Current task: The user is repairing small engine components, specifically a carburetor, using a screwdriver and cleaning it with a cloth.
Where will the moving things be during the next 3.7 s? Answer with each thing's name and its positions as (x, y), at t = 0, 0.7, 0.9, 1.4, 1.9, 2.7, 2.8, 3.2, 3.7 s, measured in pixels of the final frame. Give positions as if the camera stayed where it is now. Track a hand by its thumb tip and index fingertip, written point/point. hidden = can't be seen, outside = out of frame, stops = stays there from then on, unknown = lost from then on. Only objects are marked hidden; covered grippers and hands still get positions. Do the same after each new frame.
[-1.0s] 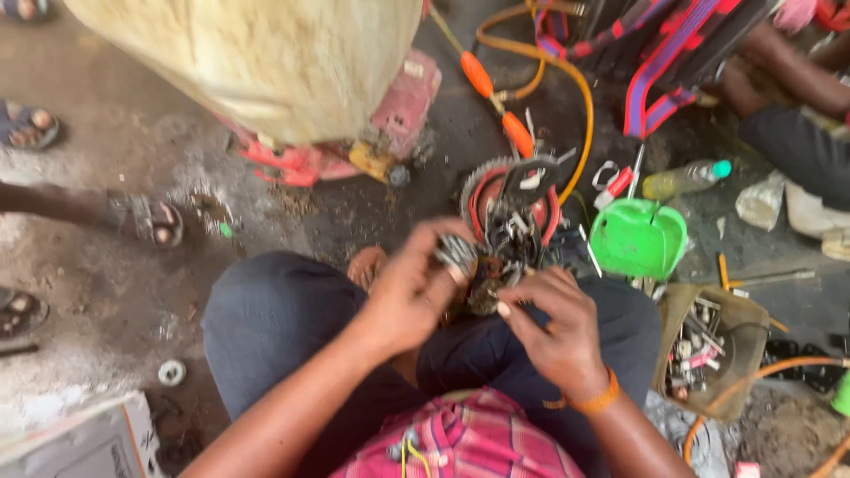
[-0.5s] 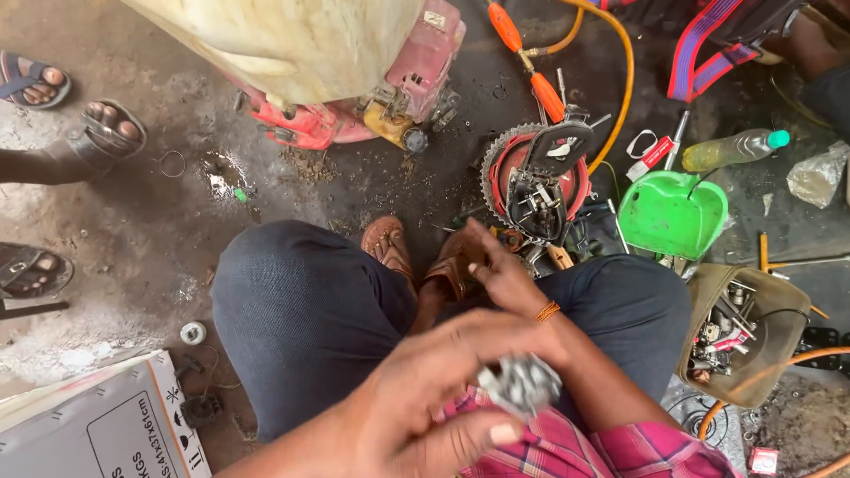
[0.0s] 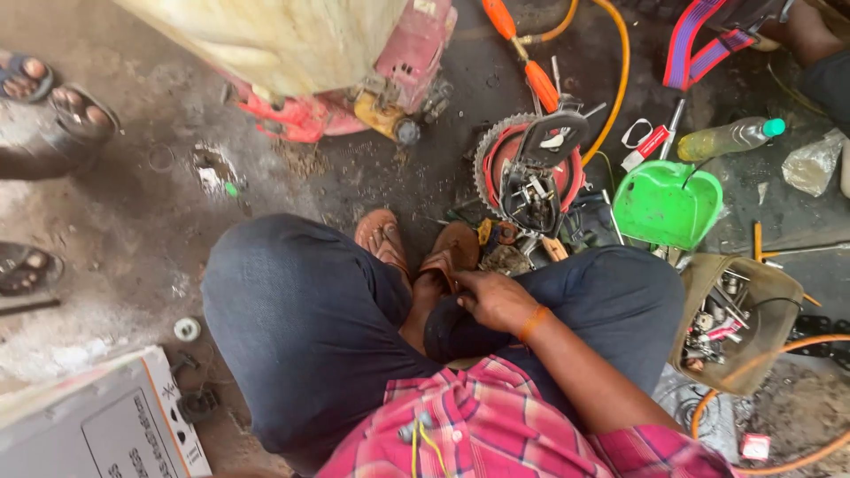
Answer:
small metal carburetor: (492, 300) (481, 230) (487, 235) (498, 252) (496, 256) (478, 246) (466, 244) (468, 262) (475, 272)
left hand: outside/(549, 397) (481, 252)/(491, 197) (487, 252)/(500, 204) (489, 269)/(522, 215) (491, 268)/(516, 214) (477, 253)/(497, 224) (477, 252)/(492, 228) (470, 278)/(491, 226) (475, 299)/(499, 240)
right hand: (463, 305)/(454, 276) (520, 321)/(527, 316) (554, 247)/(548, 232) (522, 219)/(515, 212) (514, 225)/(510, 211) (524, 206)/(527, 196) (534, 211)/(533, 200) (600, 252)/(603, 246) (606, 299)/(615, 294)

